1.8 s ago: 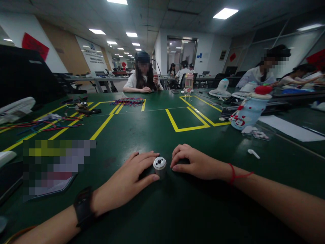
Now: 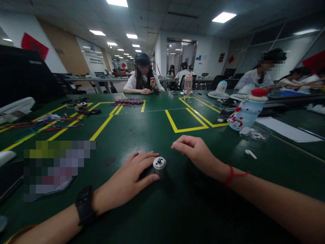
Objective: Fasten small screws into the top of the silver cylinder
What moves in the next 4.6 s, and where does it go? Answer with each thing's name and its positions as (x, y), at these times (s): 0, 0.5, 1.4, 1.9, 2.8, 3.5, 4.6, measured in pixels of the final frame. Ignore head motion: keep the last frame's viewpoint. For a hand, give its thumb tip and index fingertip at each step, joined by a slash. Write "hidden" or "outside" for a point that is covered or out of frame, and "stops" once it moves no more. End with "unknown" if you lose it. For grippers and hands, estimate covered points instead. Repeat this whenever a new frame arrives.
small dark metal screw: (160, 161) (160, 161) (169, 159) (171, 171) (167, 152) (160, 161) (165, 152)
right hand: (173, 145)/(173, 151) (179, 139)/(178, 147) (170, 160)/(168, 159) (172, 169)/(169, 166) (169, 155)/(168, 153) (172, 145)/(172, 148) (166, 155)/(166, 155)

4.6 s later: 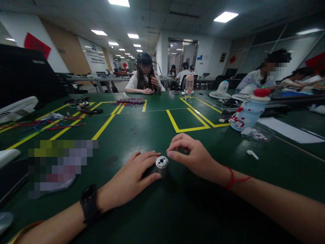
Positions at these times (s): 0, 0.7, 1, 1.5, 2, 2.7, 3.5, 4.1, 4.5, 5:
small dark metal screw: (167, 152) (174, 171) (174, 171) (173, 169) (162, 160) (162, 160) (172, 166) (173, 170) (171, 164) (162, 161)
right hand: (168, 155)/(168, 155) (176, 162)/(175, 161) (184, 139)/(184, 142) (176, 172)/(173, 168) (163, 163)/(161, 159) (180, 140)/(179, 148) (175, 169)/(172, 166) (181, 144)/(180, 147) (173, 167)/(171, 165) (167, 156)/(164, 154)

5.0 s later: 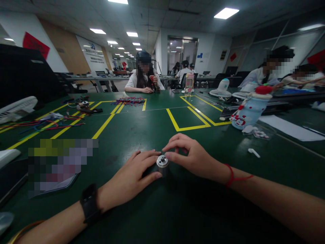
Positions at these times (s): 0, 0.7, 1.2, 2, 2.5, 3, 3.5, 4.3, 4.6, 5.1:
small dark metal screw: (162, 159) (162, 159) (162, 154) (175, 169) (174, 169) (162, 158) (163, 159) (162, 158) (170, 155) (176, 169)
right hand: (167, 155)/(164, 152) (175, 150)/(175, 154) (164, 155)/(163, 154) (180, 146)/(179, 146) (178, 171)/(175, 167) (165, 161)/(162, 159) (181, 139)/(180, 145) (162, 162)/(161, 158) (171, 159)/(170, 156) (178, 156)/(176, 151)

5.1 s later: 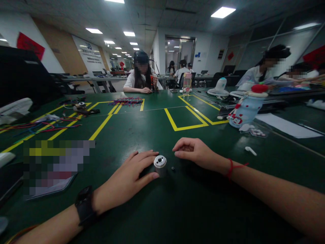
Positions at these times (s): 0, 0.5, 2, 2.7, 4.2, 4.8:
small dark metal screw: (173, 169) (172, 168) (160, 159) (172, 170) (160, 160) (160, 160)
right hand: (175, 156)/(174, 151) (175, 170)/(173, 165) (161, 162)/(159, 157) (175, 173)/(171, 170) (168, 151)/(166, 148) (173, 149)/(174, 154)

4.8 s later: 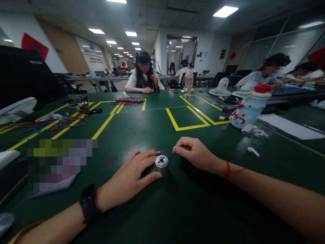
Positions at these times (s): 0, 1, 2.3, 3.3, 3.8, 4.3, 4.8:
small dark metal screw: (162, 159) (174, 167) (162, 160) (160, 159) (175, 166) (177, 168) (177, 168)
right hand: (175, 149)/(176, 153) (177, 167)/(175, 165) (169, 149)/(168, 151) (161, 163)/(159, 159) (180, 170)/(176, 167) (185, 138)/(183, 142) (181, 175)/(176, 169)

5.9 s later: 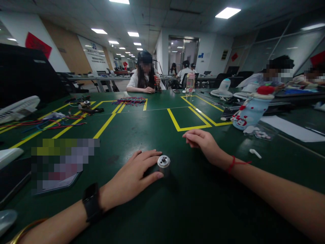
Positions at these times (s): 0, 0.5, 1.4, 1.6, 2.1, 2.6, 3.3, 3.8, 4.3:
small dark metal screw: (164, 160) (164, 160) (176, 168) (177, 167) (177, 167) (162, 158) (163, 160) (162, 157) (175, 166)
right hand: (185, 135)/(183, 137) (182, 141)/(181, 146) (179, 173)/(174, 169) (181, 148)/(179, 148) (180, 171)/(177, 167) (164, 161)/(162, 160) (183, 145)/(178, 145) (165, 157)/(164, 156) (178, 170)/(176, 169)

